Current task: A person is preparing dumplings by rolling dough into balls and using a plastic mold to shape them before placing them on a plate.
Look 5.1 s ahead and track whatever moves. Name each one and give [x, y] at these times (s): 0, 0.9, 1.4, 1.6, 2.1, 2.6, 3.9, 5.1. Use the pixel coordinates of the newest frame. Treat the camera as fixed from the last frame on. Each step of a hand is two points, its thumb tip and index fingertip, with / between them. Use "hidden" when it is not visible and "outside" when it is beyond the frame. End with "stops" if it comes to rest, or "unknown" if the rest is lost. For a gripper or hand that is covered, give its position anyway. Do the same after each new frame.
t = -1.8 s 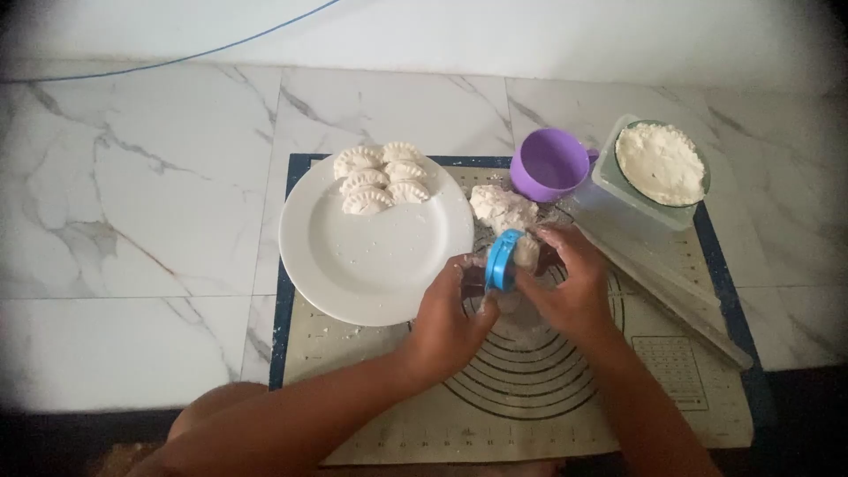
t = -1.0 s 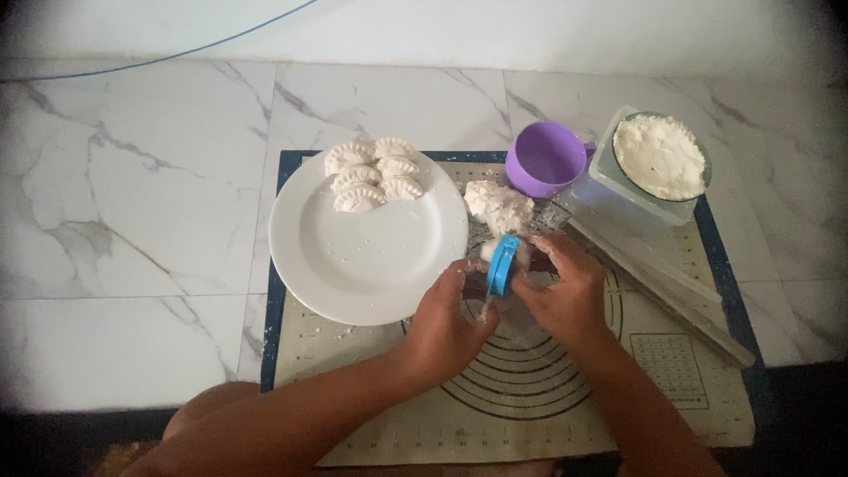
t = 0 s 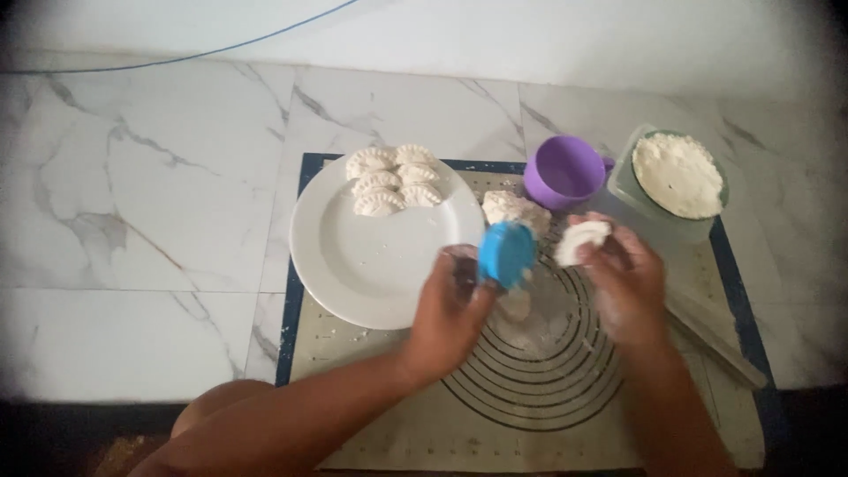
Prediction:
blue plastic dumpling mold: [506, 254] [518, 402] [503, 415] [507, 409] [509, 412] [510, 414] [514, 423] [534, 349]
crimped white dumpling: [582, 241] [423, 220] stops
left hand: [493, 283]/[490, 260] [498, 378]/[514, 369] [489, 388]/[500, 388] [488, 380]/[503, 381] [499, 383]/[512, 375] [496, 383]/[514, 371] [504, 393]/[518, 383] [507, 318]/[518, 339]
right hand: [581, 249]/[592, 219] [436, 236]/[425, 203] [449, 238]/[449, 189] [439, 225]/[436, 189] [480, 225]/[487, 187] [536, 251]/[550, 225] [584, 252]/[592, 248] [522, 295]/[528, 266]

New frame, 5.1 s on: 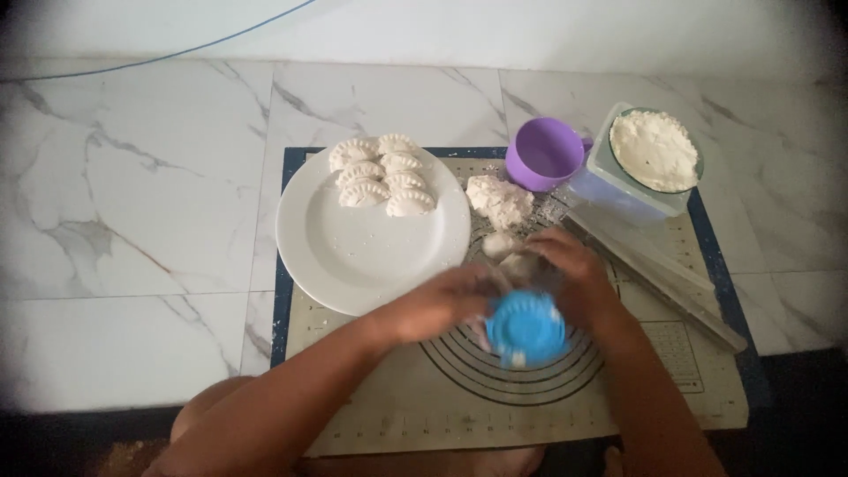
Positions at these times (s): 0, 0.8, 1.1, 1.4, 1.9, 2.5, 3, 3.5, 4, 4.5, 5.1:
blue plastic dumpling mold: [525, 329] [499, 233] stops
left hand: [497, 300]/[509, 321] [473, 247]/[474, 230] [474, 249]/[475, 234] [472, 251]/[474, 236] [476, 250]/[476, 238] [476, 254]/[474, 236] [469, 249]/[471, 234] stops
right hand: [514, 279]/[519, 251] [515, 269]/[520, 253] [521, 261]/[522, 264] [519, 256]/[520, 248] [516, 259]/[522, 244] [516, 258]/[518, 253] [522, 256]/[521, 253] [519, 259]/[523, 245] [514, 259]/[517, 245] [518, 256]/[521, 241] [522, 257]/[522, 251]

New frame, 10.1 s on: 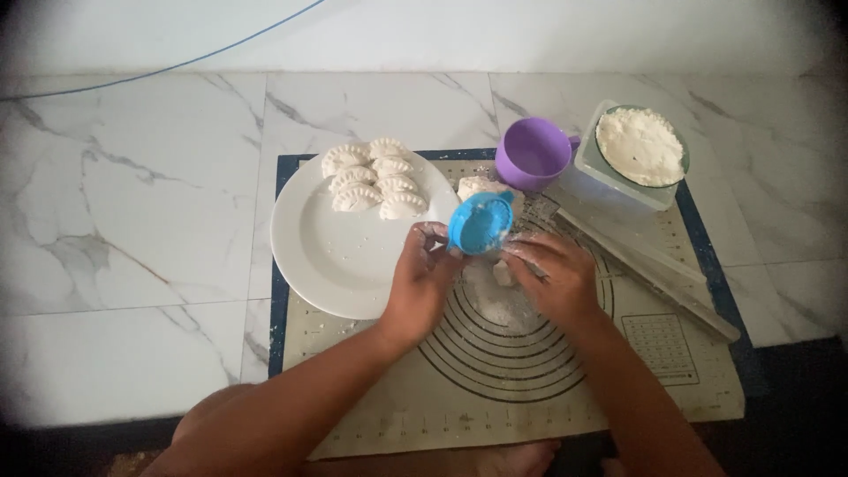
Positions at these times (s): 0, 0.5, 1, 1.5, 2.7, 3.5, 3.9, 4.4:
blue plastic dumpling mold: [481, 223] [459, 208] [461, 210] stops
small dough ball: hidden [490, 245] [517, 241] [542, 237] [539, 247] stops
left hand: [457, 252]/[454, 235] [438, 240]/[433, 221] stops
right hand: [509, 253]/[511, 248] [492, 275]/[497, 238] [469, 266]/[484, 239] [520, 232]/[530, 223] [513, 236]/[523, 231] stops

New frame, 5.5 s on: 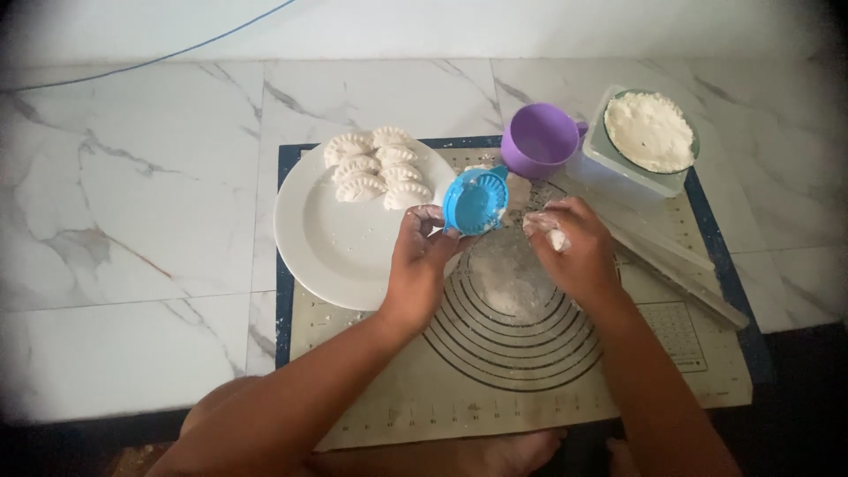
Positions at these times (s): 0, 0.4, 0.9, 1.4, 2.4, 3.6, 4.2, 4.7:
small dough ball: [555, 236] [558, 235] [557, 235] [556, 235] [553, 236] [555, 237] [566, 236] [587, 229]
right hand: [525, 223]/[533, 217] [527, 222]/[539, 215] [527, 223]/[537, 219] [526, 223]/[539, 214] [524, 225]/[532, 219] [521, 232]/[534, 221] [575, 223]/[559, 220] [603, 207]/[596, 206]

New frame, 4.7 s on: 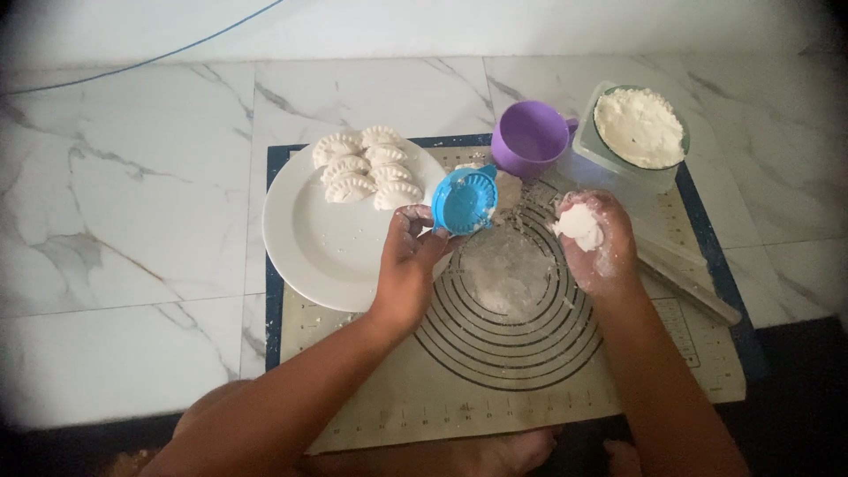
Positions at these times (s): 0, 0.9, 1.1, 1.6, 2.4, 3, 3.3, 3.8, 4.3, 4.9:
blue plastic dumpling mold: [464, 200] [466, 203] [467, 203] [467, 201] [470, 204] stops
small dough ball: [579, 227] [571, 231] [568, 218] [583, 243] [574, 227] [576, 221] [588, 220] [593, 231] [596, 234] [578, 227]
left hand: [441, 232]/[437, 213] [445, 232]/[440, 211] [445, 233]/[441, 212] [445, 231]/[440, 210] [446, 234]/[441, 213] [447, 236]/[443, 217] [448, 233]/[442, 217] [451, 237]/[443, 221] [456, 238]/[452, 222] [450, 236]/[450, 221]
right hand: [595, 204]/[588, 203] [576, 205]/[571, 209] [576, 205]/[564, 189] [587, 194]/[586, 229] [589, 204]/[574, 197] [609, 197]/[595, 199] [607, 191]/[583, 185] [597, 211]/[588, 195] [604, 199]/[594, 210] [595, 211]/[572, 197]

